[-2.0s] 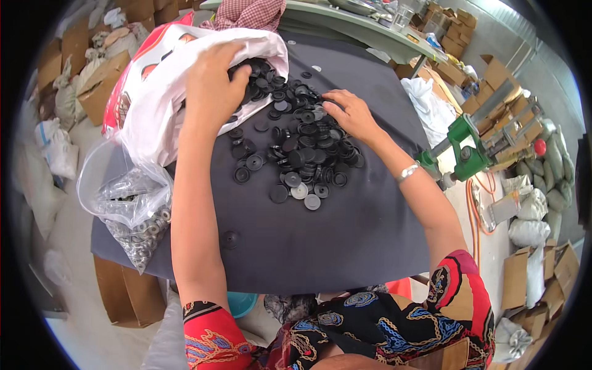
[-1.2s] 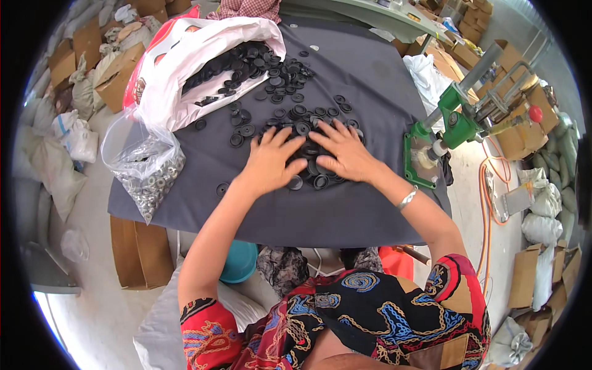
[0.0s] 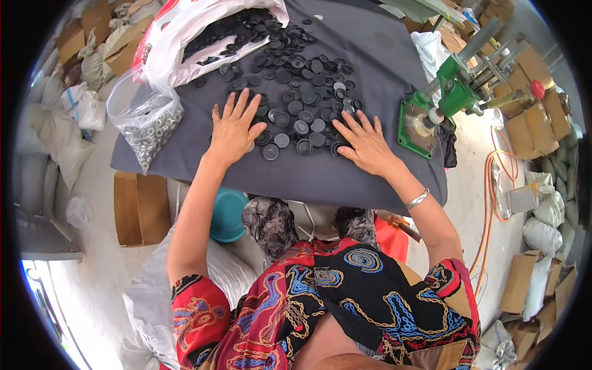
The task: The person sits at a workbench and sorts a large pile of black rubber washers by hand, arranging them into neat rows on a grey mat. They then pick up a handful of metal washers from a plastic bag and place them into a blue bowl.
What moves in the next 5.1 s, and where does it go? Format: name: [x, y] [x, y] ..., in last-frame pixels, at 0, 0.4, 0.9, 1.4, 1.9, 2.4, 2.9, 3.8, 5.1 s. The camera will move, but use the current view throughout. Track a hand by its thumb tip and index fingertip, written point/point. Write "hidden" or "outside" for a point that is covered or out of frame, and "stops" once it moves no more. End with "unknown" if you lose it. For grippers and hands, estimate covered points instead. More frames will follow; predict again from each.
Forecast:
pile of black washers: [301, 113] [296, 111] [289, 95] stops
pale grey washer: hidden hidden [232, 142] [273, 154] [345, 72] hidden hidden hidden hidden
black rubber washer: hidden hidden hidden hidden hidden hidden hidden [238, 133] [243, 159]
left hand: [266, 126]/[258, 98] [264, 158]/[261, 130] [231, 154]/[231, 142] [278, 164]/[275, 149] [189, 149]/[186, 143] [192, 145]/[191, 144] stops
right hand: [338, 150]/[337, 122] [351, 173]/[351, 145] [384, 172]/[392, 153] [372, 177]/[373, 160] [344, 62]/[340, 65] [281, 70]/[277, 66] [236, 115]/[235, 110] [238, 137]/[232, 131] [212, 128]/[210, 121]

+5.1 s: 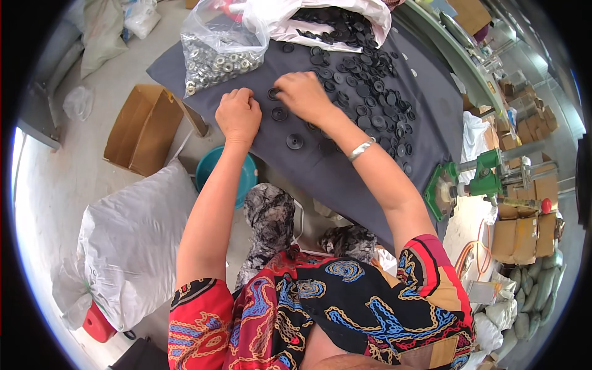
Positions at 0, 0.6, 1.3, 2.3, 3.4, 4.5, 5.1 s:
right hand: [278, 95]/[280, 89] [308, 89]/[310, 82] [274, 90]/[285, 75] [289, 94]/[288, 83] [310, 73]/[309, 73] [293, 83]/[287, 79] [314, 71]/[312, 69]

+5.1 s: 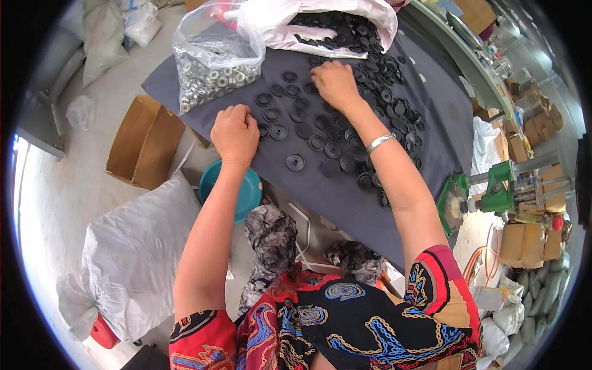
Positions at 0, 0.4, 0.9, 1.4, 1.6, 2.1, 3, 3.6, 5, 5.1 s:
right hand: [316, 81]/[314, 78] [320, 79]/[317, 78] [320, 72]/[319, 64] [322, 64]/[320, 61] [326, 60]/[322, 58] [327, 71]/[318, 63] [325, 90]/[317, 81] [318, 98]/[309, 94] [324, 156]/[331, 153] [325, 166]/[333, 162]

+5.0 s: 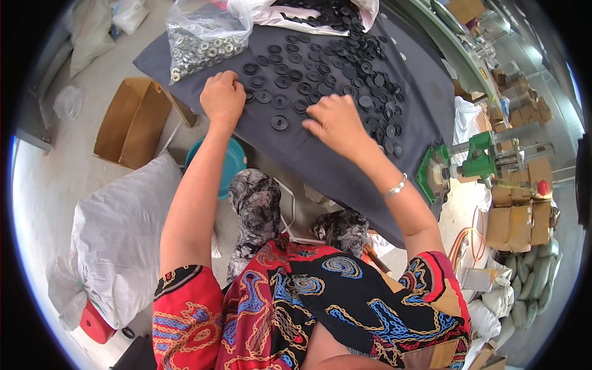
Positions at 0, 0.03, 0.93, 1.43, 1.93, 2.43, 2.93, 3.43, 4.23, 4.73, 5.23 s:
pile of black washers: [350, 81] [350, 81] [350, 81] [350, 81] [350, 81] [356, 95] stops
black rubber washer: hidden hidden [314, 136] [315, 137] [298, 135] stops
black rubber washer: hidden hidden hidden hidden hidden [342, 131] [336, 123] [332, 150] stops
right hand: [307, 119]/[314, 117] [308, 128]/[316, 125] [312, 144]/[309, 132] [316, 138]/[314, 124] [314, 133]/[320, 112] [344, 162]/[346, 140] [335, 128]/[338, 121] [336, 111]/[330, 100] [329, 109]/[335, 103] [335, 102]/[336, 99] [325, 97]/[331, 89]

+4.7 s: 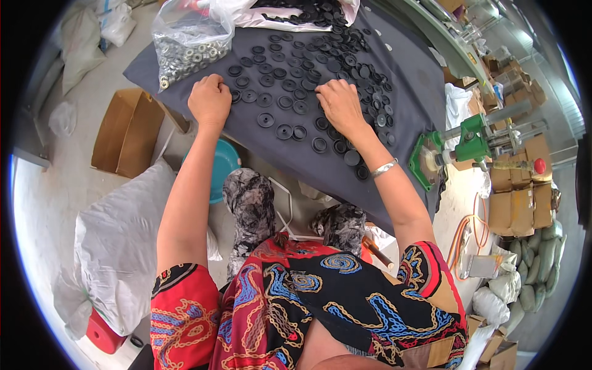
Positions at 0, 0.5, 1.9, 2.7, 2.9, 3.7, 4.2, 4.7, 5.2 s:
black rubber washer: hidden hidden hidden hidden hidden [339, 95] [337, 161] [331, 164] [331, 164]
right hand: [319, 97]/[320, 93] [310, 92]/[315, 84] [323, 96]/[326, 90] [321, 87]/[321, 84] [351, 80]/[349, 75] [335, 103]/[336, 90] [327, 170]/[337, 156] [339, 167]/[350, 152] [346, 160]/[354, 153]

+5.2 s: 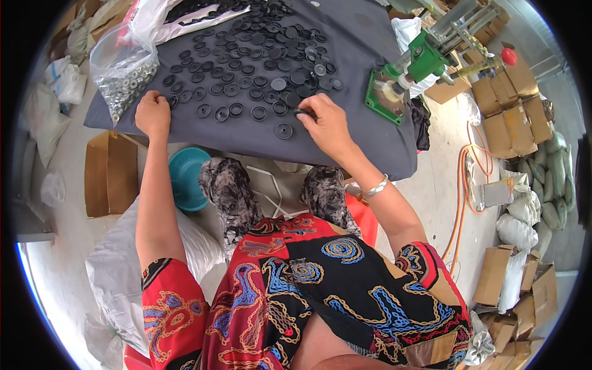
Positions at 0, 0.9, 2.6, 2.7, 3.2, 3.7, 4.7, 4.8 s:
black rubber washer: [303, 113] [301, 132] stops
right hand: [299, 121]/[304, 111] [289, 104]/[287, 91] [300, 92]/[302, 83] [312, 89]/[311, 77] [336, 119]/[339, 113] [323, 94]/[324, 86] [323, 89]/[325, 81] [317, 90]/[321, 80]

